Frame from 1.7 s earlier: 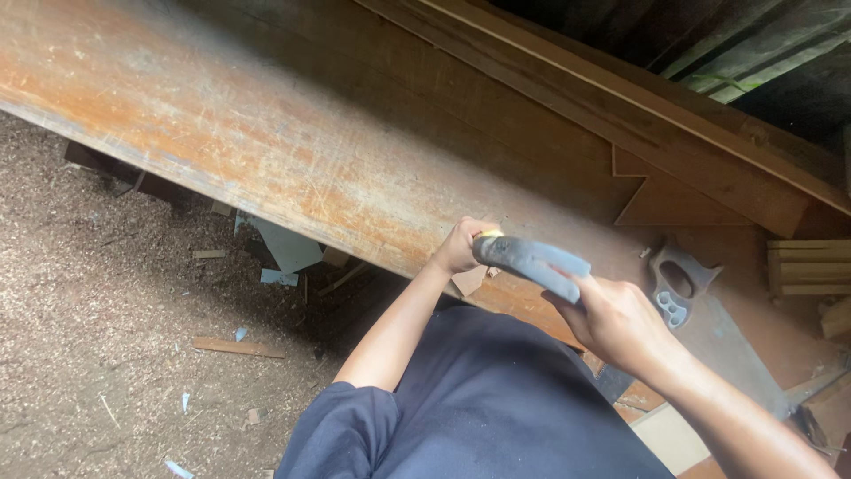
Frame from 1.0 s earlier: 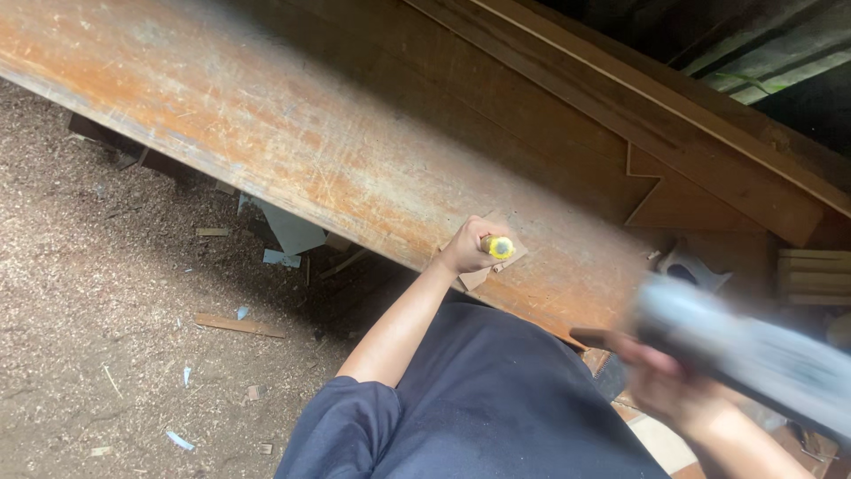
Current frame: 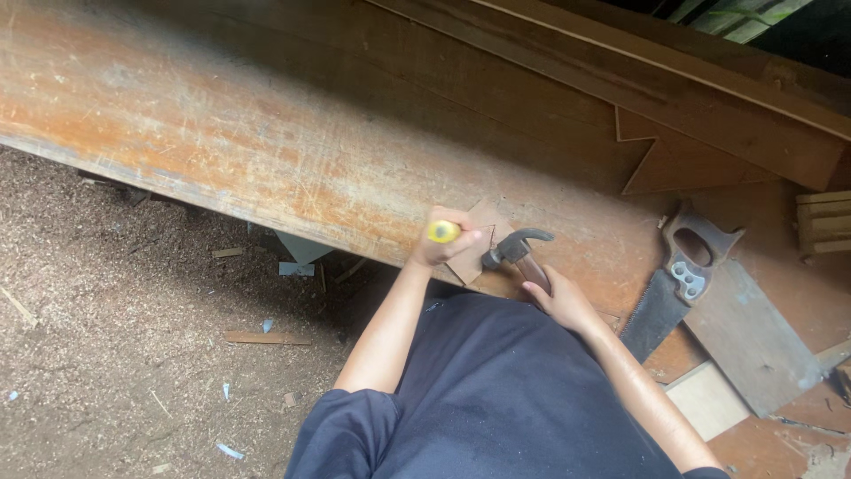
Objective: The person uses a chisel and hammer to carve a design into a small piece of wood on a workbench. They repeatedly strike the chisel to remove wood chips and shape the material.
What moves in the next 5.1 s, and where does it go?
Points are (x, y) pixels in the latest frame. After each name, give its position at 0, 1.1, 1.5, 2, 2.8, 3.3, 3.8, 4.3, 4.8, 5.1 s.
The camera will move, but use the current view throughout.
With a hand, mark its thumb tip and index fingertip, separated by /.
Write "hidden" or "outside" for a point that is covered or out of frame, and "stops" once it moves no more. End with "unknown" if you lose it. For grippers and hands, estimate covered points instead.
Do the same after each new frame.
claw hammer with dark wooden handle: (527, 262) (526, 266) (526, 266) (529, 267) (731, 322) (527, 263) (749, 329) (536, 248) (757, 310) (523, 252)
yellow-handled chisel: (443, 233) (425, 229) (434, 229) (446, 235) (463, 227) (470, 224) (477, 232) (463, 229) (473, 226) (475, 226)
left hand: (473, 232)/(465, 239) (454, 227)/(443, 242) (466, 227)/(454, 242) (478, 229)/(466, 241) (489, 224)/(473, 234) (496, 236)/(489, 231) stops
right hand: (526, 283)/(536, 274) (525, 284)/(537, 270) (525, 285)/(537, 272) (528, 284)/(539, 271) (615, 298)/(610, 270) (533, 294)/(531, 259) (611, 304)/(605, 265) (533, 277)/(537, 253) (673, 310)/(659, 308) (527, 283)/(526, 253)

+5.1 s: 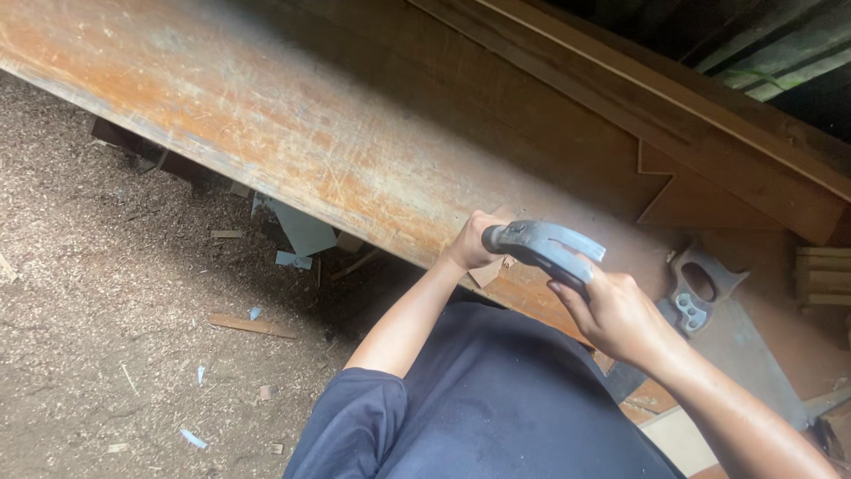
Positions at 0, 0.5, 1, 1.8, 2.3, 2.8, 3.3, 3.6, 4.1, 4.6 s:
claw hammer with dark wooden handle: (555, 259) (803, 353) (573, 253) (566, 251) (571, 252) (531, 286) stops
yellow-handled chisel: (500, 232) (502, 231) (494, 226) (488, 233) (494, 245) (487, 223) (447, 196) (411, 204) (461, 214) (493, 216)
left hand: (518, 242)/(514, 236) (518, 238)/(514, 237) (514, 236)/(514, 231) (516, 241)/(510, 237) (519, 241)/(498, 248) (515, 230)/(496, 238) (473, 199)/(455, 214) (426, 189)/(418, 206) (492, 215)/(481, 227) (521, 222)/(508, 233)
right hand: (557, 289)/(557, 261) (810, 381)/(749, 340) (579, 286)/(582, 263) (582, 288)/(583, 260) (571, 276)/(576, 271) (533, 301)/(532, 291) (530, 300)/(528, 291) stops

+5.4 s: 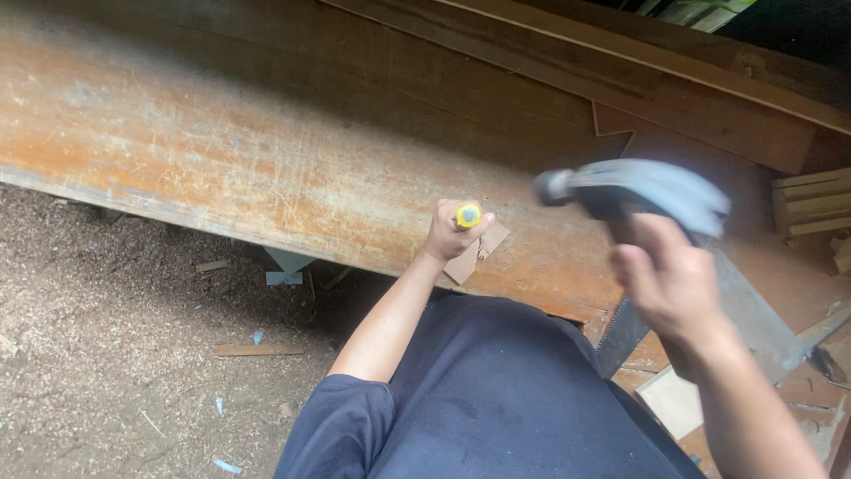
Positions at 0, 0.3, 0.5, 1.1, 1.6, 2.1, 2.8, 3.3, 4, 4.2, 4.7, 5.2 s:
claw hammer with dark wooden handle: (632, 213) (652, 288) (520, 275) (785, 288) (524, 262) (769, 334) (638, 248) (531, 237) (756, 324) (541, 245) (740, 302) (564, 243)
left hand: (492, 216)/(474, 231) (493, 219)/(479, 231) (501, 224)/(481, 235) (495, 221)/(483, 227) (496, 234)/(489, 227) (497, 227)/(482, 231) (494, 221)/(477, 229) (493, 219)/(492, 212) (493, 224)/(483, 225) (492, 226)/(483, 224) (496, 222)/(481, 226) (496, 233)/(489, 229)
right hand: (623, 252)/(621, 234) (634, 268)/(615, 261) (551, 299)/(550, 268) (763, 339)/(697, 292) (547, 292)/(532, 248) (782, 354)/(687, 315) (630, 281)/(624, 248) (541, 272)/(546, 249) (676, 338)/(631, 313) (552, 286)/(556, 264) (719, 369)/(690, 320) (568, 274)/(568, 263)

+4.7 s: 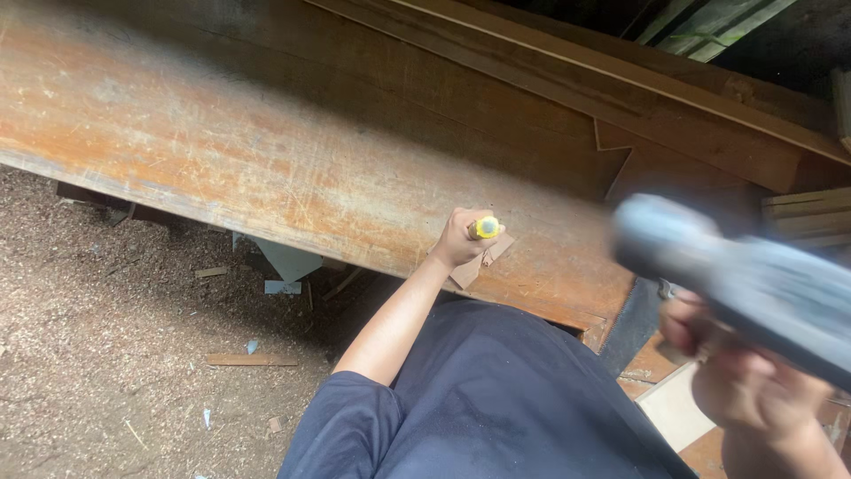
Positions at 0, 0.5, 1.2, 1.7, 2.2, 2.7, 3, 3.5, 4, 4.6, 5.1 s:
claw hammer with dark wooden handle: (745, 299) (571, 251) (509, 296) (511, 298) (507, 287) (509, 284) (510, 273) (508, 281) (506, 281) (506, 283) (656, 247)
yellow-handled chisel: (481, 229) (482, 238) (462, 209) (459, 191) (458, 187) (481, 263) (505, 300) (453, 222) (469, 214) (473, 215) (488, 229)
left hand: (504, 231)/(489, 235) (504, 242)/(497, 238) (487, 215)/(475, 226) (483, 194)/(471, 203) (482, 191)/(471, 201) (502, 249)/(491, 259) (527, 292)/(508, 296) (485, 221)/(474, 235) (495, 219)/(484, 231) (499, 217)/(488, 228) (510, 231)/(499, 235)
right hand: (727, 361)/(697, 318) (576, 281)/(575, 271) (516, 308)/(520, 306) (517, 310)/(520, 305) (511, 300)/(515, 301) (511, 295)/(514, 293) (513, 295)/(512, 287) (509, 294)/(512, 286) (507, 295)/(512, 295) (508, 296)/(512, 295) (646, 279)/(642, 252)

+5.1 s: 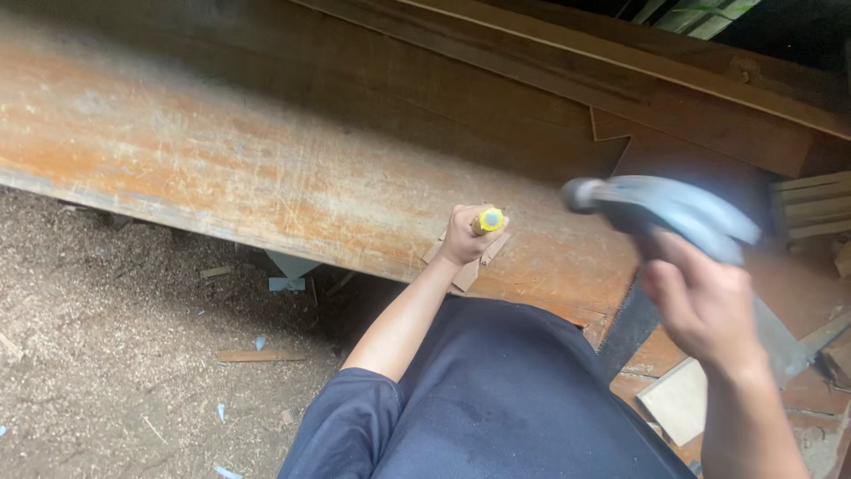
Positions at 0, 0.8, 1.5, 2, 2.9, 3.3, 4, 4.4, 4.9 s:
claw hammer with dark wooden handle: (658, 233) (565, 240) (560, 244) (721, 287) (725, 308) (555, 227) (572, 245) (572, 236) (544, 244)
right hand: (648, 267)/(644, 239) (584, 280)/(579, 258) (565, 282)/(564, 251) (674, 324)/(640, 280) (684, 346)/(666, 310) (564, 266)/(566, 247) (572, 281)/(582, 261) (582, 273)/(584, 261) (562, 277)/(565, 261)

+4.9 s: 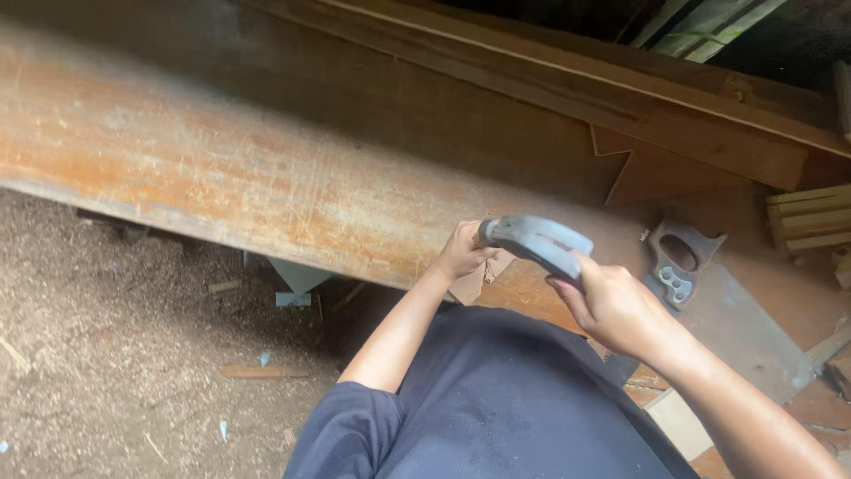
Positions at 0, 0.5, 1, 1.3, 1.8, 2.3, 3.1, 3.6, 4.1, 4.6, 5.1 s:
claw hammer with dark wooden handle: (548, 253) (545, 256) (514, 299) (513, 300) (516, 297) (514, 292) (515, 290) (515, 292) (522, 290) (681, 278) (555, 246)
yellow-handled chisel: (477, 237) (477, 237) (473, 218) (466, 205) (465, 186) (486, 257) (431, 237) (445, 241) (462, 235) (479, 234) (485, 241)
left hand: (505, 243)/(502, 240) (502, 240)/(500, 248) (498, 226)/(488, 234) (490, 210)/(482, 219) (487, 187)/(479, 199) (510, 249)/(499, 256) (464, 233)/(451, 252) (480, 237)/(468, 253) (490, 228)/(477, 244) (502, 227)/(487, 241) (502, 238)/(499, 238)
right hand: (565, 285)/(568, 269) (550, 276)/(557, 289) (519, 312)/(526, 311) (516, 312)/(524, 309) (516, 308)/(524, 307) (520, 307)/(525, 304) (521, 305)/(526, 300) (521, 306)/(524, 301) (530, 302)/(529, 294) (638, 289)/(627, 284) (564, 276)/(568, 249)

